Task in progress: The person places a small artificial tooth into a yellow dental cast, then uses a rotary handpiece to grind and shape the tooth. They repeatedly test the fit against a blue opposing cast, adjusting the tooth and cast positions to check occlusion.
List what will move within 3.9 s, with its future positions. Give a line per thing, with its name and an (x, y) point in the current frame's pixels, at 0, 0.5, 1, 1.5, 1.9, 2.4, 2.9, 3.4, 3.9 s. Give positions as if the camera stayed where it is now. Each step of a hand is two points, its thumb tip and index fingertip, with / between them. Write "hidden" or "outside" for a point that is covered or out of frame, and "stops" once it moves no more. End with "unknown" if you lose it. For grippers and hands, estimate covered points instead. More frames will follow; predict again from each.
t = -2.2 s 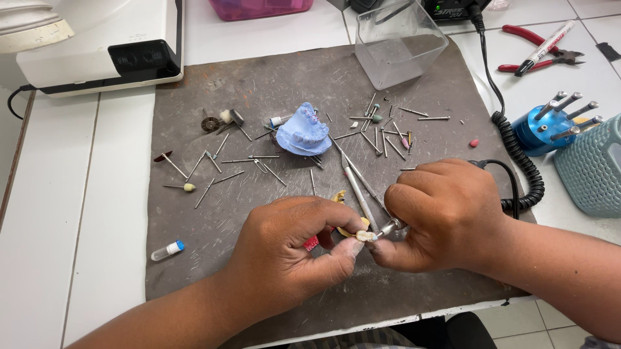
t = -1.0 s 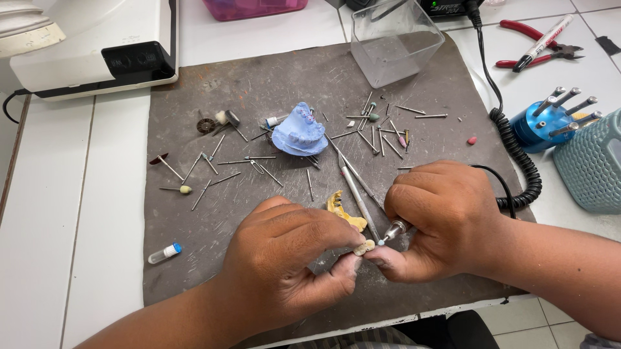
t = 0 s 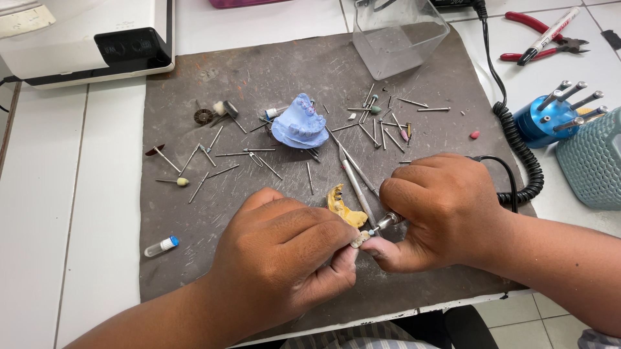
corded rotary dental handpiece: (390, 220) (388, 217) (408, 240) (421, 247) (423, 244) (423, 246) (416, 242) (414, 250) (394, 220)
left hand: (350, 252)/(346, 244) (349, 250)/(348, 240) (346, 242)/(344, 231) (353, 249)/(352, 224) (358, 256)/(356, 239) (358, 254)/(362, 224) (356, 255)/(358, 223) (359, 255)/(353, 222) (357, 259)/(356, 227)
right hand: (363, 248)/(402, 210) (362, 245)/(407, 211) (367, 235)/(374, 205) (374, 232)/(372, 214) (374, 237)/(375, 215) (371, 236)/(378, 216) (368, 236)/(376, 210) (373, 237)/(370, 215) (368, 261)/(407, 212)

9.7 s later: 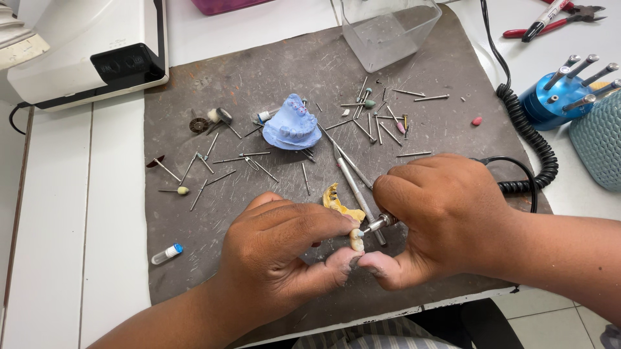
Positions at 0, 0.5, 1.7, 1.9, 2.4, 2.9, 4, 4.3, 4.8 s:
corded rotary dental handpiece: (383, 221) (384, 222) (413, 273) (412, 266) (401, 235) (388, 228) (382, 230) stops
left hand: (350, 257)/(345, 230) (353, 259)/(346, 229) (349, 270)/(357, 239) (354, 265)/(357, 232) (348, 246)/(346, 234) (353, 250)/(346, 244) stops
right hand: (361, 264)/(404, 214) (361, 263)/(405, 212) (371, 249)/(363, 233) (367, 248)/(370, 230) (363, 248)/(405, 220) (360, 250)/(411, 216) (358, 254)/(401, 217) stops

